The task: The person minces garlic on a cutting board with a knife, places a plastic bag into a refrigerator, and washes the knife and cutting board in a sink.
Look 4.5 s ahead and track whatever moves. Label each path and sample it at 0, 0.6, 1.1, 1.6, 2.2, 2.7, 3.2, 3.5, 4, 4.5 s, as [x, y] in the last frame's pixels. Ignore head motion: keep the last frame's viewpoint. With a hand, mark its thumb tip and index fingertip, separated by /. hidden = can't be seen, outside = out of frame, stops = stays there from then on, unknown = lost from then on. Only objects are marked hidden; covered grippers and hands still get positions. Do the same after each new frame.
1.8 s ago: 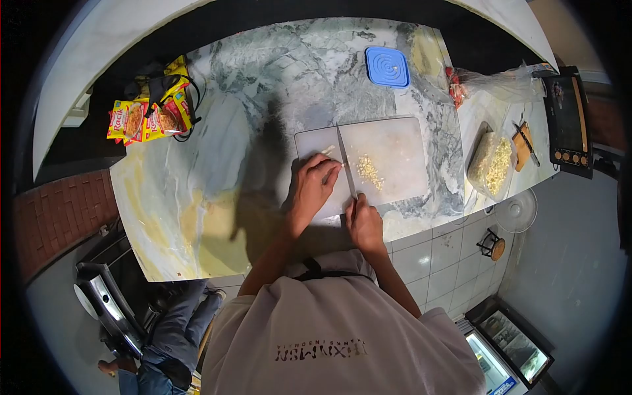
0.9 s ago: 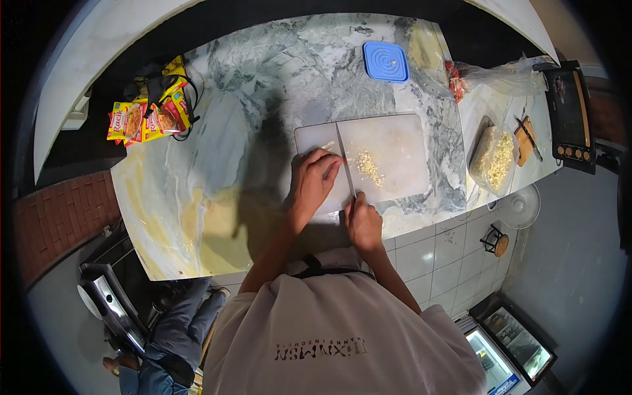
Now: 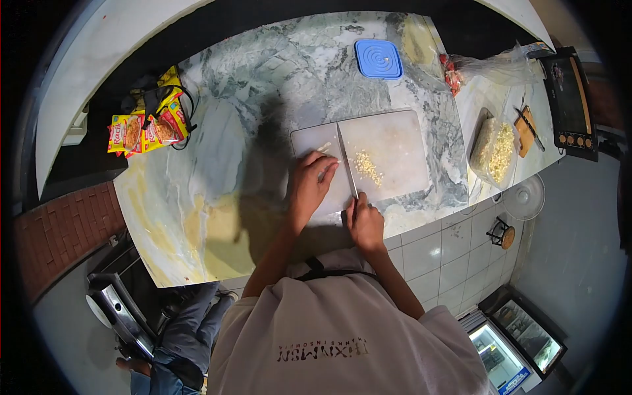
kitchen knife: [348, 163] [343, 163] [346, 163] [344, 162] [357, 176] [351, 171] [352, 170] [350, 163] [339, 176] [331, 168]
garlic sliver: [322, 148] [322, 148] [322, 148] [322, 148] [322, 148] [322, 148] [327, 158] [337, 157] [326, 176] [327, 164]
left hand: [337, 167]/[335, 161] [338, 164]/[337, 162] [338, 166]/[337, 160] [337, 165]/[335, 163] [336, 163]/[336, 162] [317, 161]/[314, 155] [327, 165]/[327, 159] [335, 163]/[337, 160] [322, 177]/[325, 173] [324, 166]/[325, 162]
right hand: [351, 203]/[358, 196] [350, 202]/[356, 200] [352, 201]/[357, 199] [350, 201]/[357, 199] [363, 215]/[367, 214] [356, 210]/[360, 210] [357, 212]/[364, 206] [352, 206]/[357, 205] [336, 214]/[342, 211] [326, 209]/[332, 209]

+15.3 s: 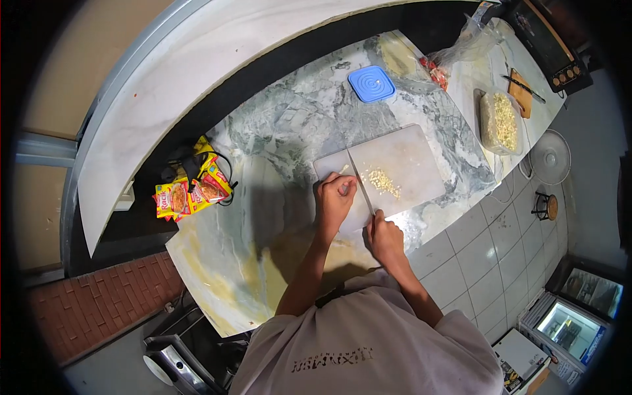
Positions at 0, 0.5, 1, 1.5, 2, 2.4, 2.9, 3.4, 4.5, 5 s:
kitchen knife: [361, 184] [370, 195] [363, 193] [366, 188] [361, 184] stops
garlic sliver: [345, 168] [345, 168] [344, 168] [351, 177] [354, 185] stops
left hand: [354, 183]/[354, 179] [354, 184]/[353, 179] [340, 175]/[339, 173] [348, 179]/[349, 174] [353, 188]/[352, 184] stops
right hand: [370, 224]/[378, 220] [378, 228]/[384, 229] [373, 227]/[379, 228] [377, 225]/[382, 223] [373, 230]/[376, 193] [370, 232]/[370, 193] [371, 233]/[369, 193] [376, 236]/[376, 198] stops

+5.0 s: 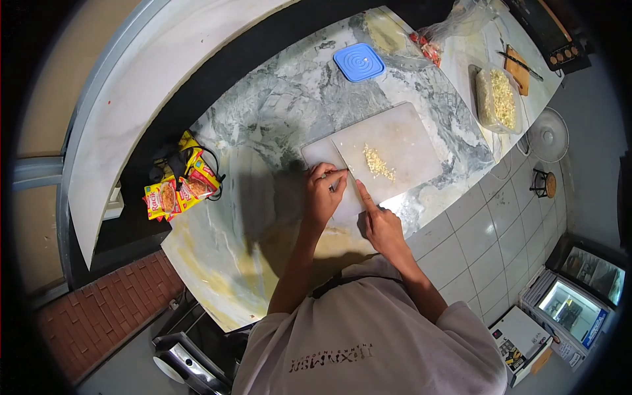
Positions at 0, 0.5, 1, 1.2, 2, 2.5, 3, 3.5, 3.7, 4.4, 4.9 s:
right hand: [368, 218]/[364, 183] [374, 225]/[372, 191] [374, 220]/[373, 187] [373, 221]/[370, 187] [374, 224]/[366, 186] [367, 222]/[365, 185] [367, 220]/[360, 184] [367, 220]/[362, 185] [367, 220]/[361, 185] [368, 223]/[364, 185] [375, 228]/[369, 196]

